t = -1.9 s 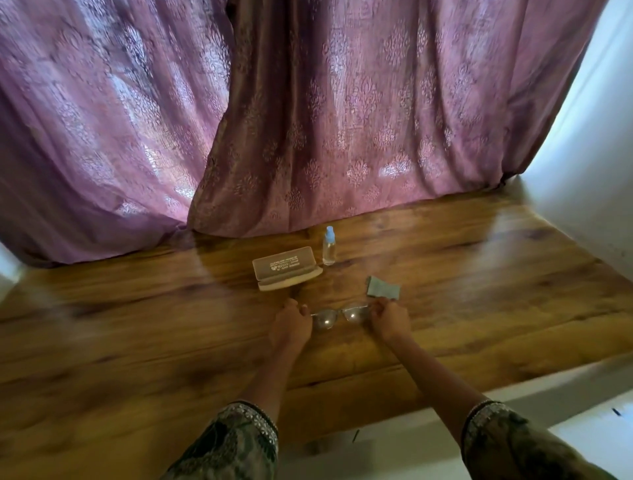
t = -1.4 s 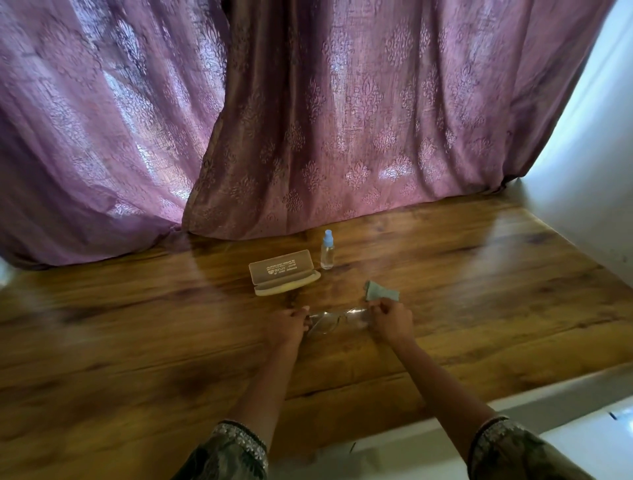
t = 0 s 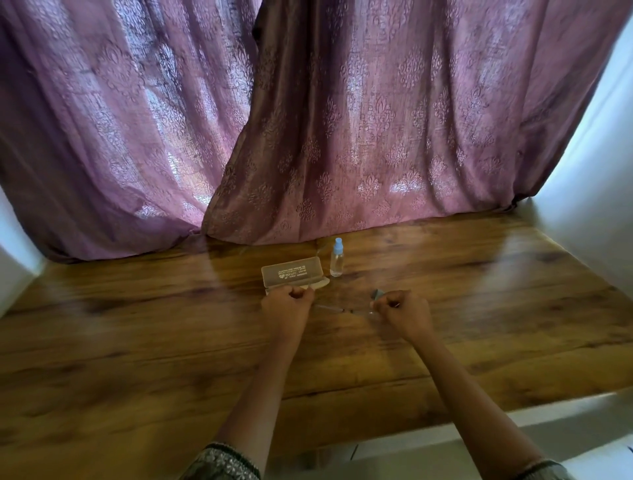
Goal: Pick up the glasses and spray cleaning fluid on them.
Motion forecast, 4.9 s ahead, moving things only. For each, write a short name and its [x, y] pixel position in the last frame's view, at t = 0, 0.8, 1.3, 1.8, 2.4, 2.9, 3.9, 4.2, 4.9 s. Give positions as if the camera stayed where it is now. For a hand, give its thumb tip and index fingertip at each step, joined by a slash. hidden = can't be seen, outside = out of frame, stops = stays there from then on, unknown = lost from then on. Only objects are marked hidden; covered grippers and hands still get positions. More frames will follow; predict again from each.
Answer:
thin metal-framed glasses: [345, 310] [353, 296] [339, 269] [300, 217] [295, 209] [295, 208] [334, 231] [349, 243] [361, 247]
small clear spray bottle with blue top: [337, 258] [337, 258] [337, 258] [337, 258] [338, 259] [343, 261] [366, 275] [366, 277] [360, 277]
left hand: [313, 287]/[311, 295] [319, 293]/[320, 289] [296, 268]/[301, 279] [266, 227]/[272, 241] [263, 215]/[270, 230] [266, 214]/[273, 228] [301, 236]/[311, 246] [313, 244]/[322, 258] [322, 241]/[332, 260]
right hand: [373, 301]/[373, 305] [388, 280]/[385, 285] [373, 256]/[372, 262] [351, 262]/[353, 266] [332, 262]/[335, 264] [339, 262]/[338, 265] [365, 278]/[365, 283] [358, 276]/[369, 248] [355, 284]/[352, 241]

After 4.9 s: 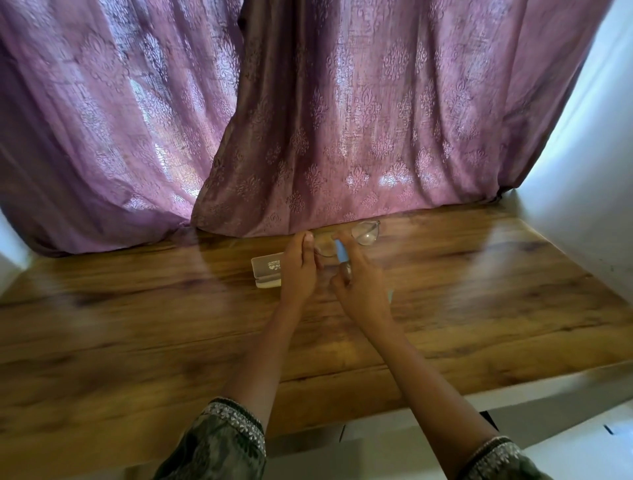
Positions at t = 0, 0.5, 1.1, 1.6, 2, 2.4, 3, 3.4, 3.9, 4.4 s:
thin metal-framed glasses: [346, 236] [344, 244] [343, 248] [346, 248] [346, 249] [346, 249] [344, 249] [342, 249] [338, 249] [334, 247]
small clear spray bottle with blue top: [345, 265] [341, 265] [365, 266] [382, 264] [382, 263] [381, 260] [381, 261] [380, 261] [375, 264] [380, 260]
left hand: [308, 231]/[319, 250] [304, 242]/[315, 255] [303, 244]/[316, 257] [305, 242]/[316, 257] [303, 241]/[314, 257] [304, 243]/[315, 259] [301, 243]/[312, 258] [300, 243]/[311, 259] [298, 242]/[308, 259] [293, 241]/[304, 255]
right hand: [341, 272]/[337, 230] [338, 273]/[334, 231] [358, 271]/[362, 232] [377, 268]/[377, 231] [376, 265]/[379, 228] [376, 262]/[379, 228] [374, 263]/[378, 229] [374, 264]/[377, 229] [372, 270]/[375, 233] [368, 263]/[386, 225]

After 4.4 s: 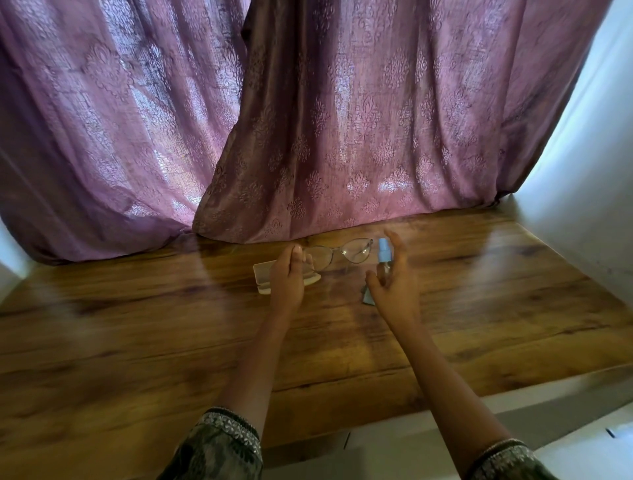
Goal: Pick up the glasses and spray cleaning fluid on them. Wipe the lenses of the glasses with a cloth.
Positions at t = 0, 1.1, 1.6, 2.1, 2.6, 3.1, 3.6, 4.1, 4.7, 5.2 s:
thin metal-framed glasses: [337, 252] [310, 248] [311, 253] [311, 252] [299, 247] [296, 251] [310, 245] [316, 248] [317, 245] [312, 242]
small clear spray bottle with blue top: [385, 265] [389, 304] [391, 307] [387, 309] [389, 302] stops
left hand: [297, 247]/[308, 261] [271, 250]/[283, 263] [272, 252]/[283, 265] [272, 252]/[284, 265] [266, 249]/[275, 263] [280, 249]/[293, 247] [311, 238]/[313, 226] [312, 241]/[315, 233] [313, 240]/[314, 232] [298, 228]/[293, 224]
right hand: [372, 268]/[389, 231] [387, 307]/[394, 295] [388, 311]/[396, 296] [398, 292]/[407, 265] [376, 249]/[358, 256] [371, 234]/[379, 255] [368, 230]/[377, 254] [373, 233]/[370, 254] [393, 228]/[377, 247] [372, 269]/[366, 269]

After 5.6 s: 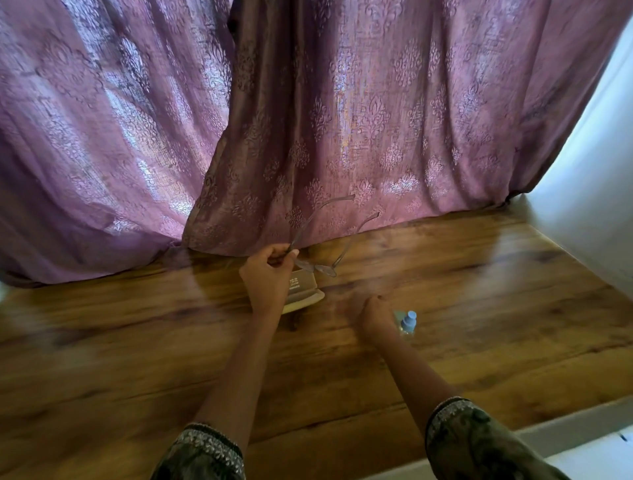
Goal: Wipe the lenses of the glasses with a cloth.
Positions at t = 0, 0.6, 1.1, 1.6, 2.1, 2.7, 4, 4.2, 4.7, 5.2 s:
thin metal-framed glasses: [311, 263] [312, 254] [335, 243] [358, 243] [360, 246] [362, 241] [356, 249] [362, 250] [360, 253] [356, 256]
small grey-green cleaning cloth: [398, 318] [374, 286] [350, 253] [336, 263] [343, 270] [354, 255] [363, 260] [338, 271] [341, 283] [345, 282]
left hand: [295, 248]/[289, 243] [292, 241]/[289, 245] [301, 252]/[307, 258] [320, 254]/[327, 261] [321, 257]/[328, 266] [327, 256]/[332, 264] [324, 259]/[329, 266] [320, 261]/[326, 269] [318, 263]/[324, 271] [315, 265]/[322, 273]
right hand: [370, 306]/[367, 304] [366, 305]/[364, 306] [356, 251]/[358, 243] [333, 263]/[336, 260] [341, 269]/[343, 268] [352, 249]/[352, 251] [354, 257]/[353, 255] [336, 272]/[336, 268] [335, 282]/[336, 279] [343, 275]/[344, 274]

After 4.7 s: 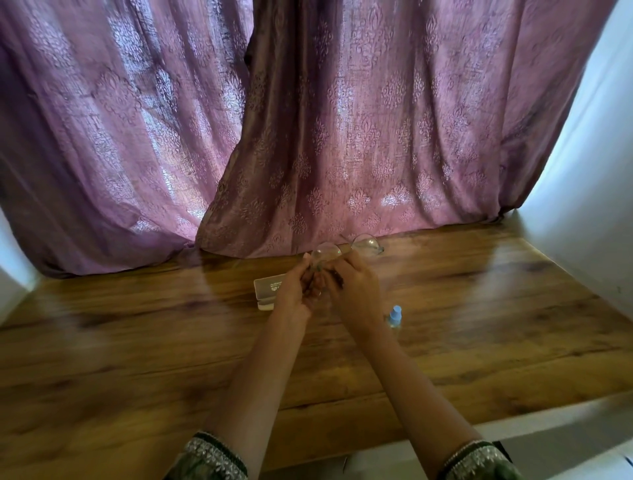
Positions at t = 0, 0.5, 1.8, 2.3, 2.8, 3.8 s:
thin metal-framed glasses: [347, 247] [344, 250] [337, 248] stops
small grey-green cleaning cloth: [327, 269] [331, 268] [348, 252] [348, 252] [351, 254] [354, 261]
right hand: [325, 271]/[326, 269] [332, 266]/[332, 265] [348, 254]/[347, 251] [352, 257]/[351, 253] [349, 260]/[349, 256] [352, 264]/[353, 258]

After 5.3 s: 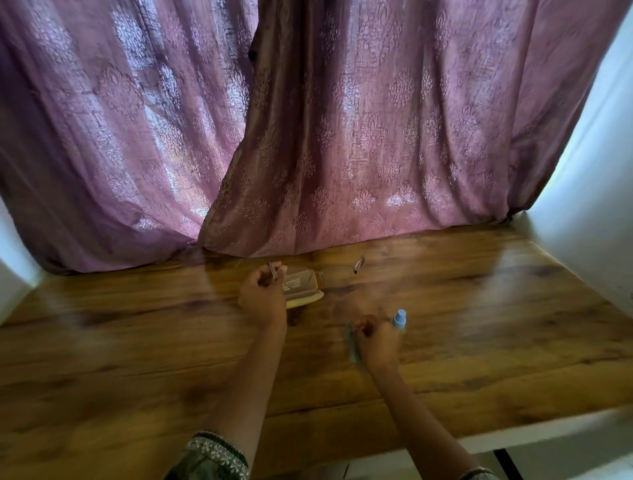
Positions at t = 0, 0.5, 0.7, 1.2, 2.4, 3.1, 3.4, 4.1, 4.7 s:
thin metal-framed glasses: [319, 275] [326, 274] [331, 273] [343, 264] [347, 269] [342, 266] [335, 265] [331, 261] [334, 270]
small clear spray bottle with blue top: [399, 326] [399, 326] [397, 329] [366, 307] [365, 275] [374, 284] [401, 306] [407, 301] [408, 302]
left hand: [285, 268]/[280, 267] [293, 268]/[287, 269] [296, 271]/[290, 272] [308, 269]/[303, 267] [312, 266]/[306, 266] [307, 266]/[302, 265] [301, 265]/[296, 265] [298, 260]/[294, 260] [301, 272]/[299, 273]
right hand: [361, 326]/[358, 327] [389, 327]/[413, 319] [385, 330]/[400, 320] [354, 308]/[364, 282] [362, 282]/[361, 246] [365, 290]/[366, 262] [399, 304]/[396, 299] [405, 306]/[411, 290] [383, 331]/[397, 325]

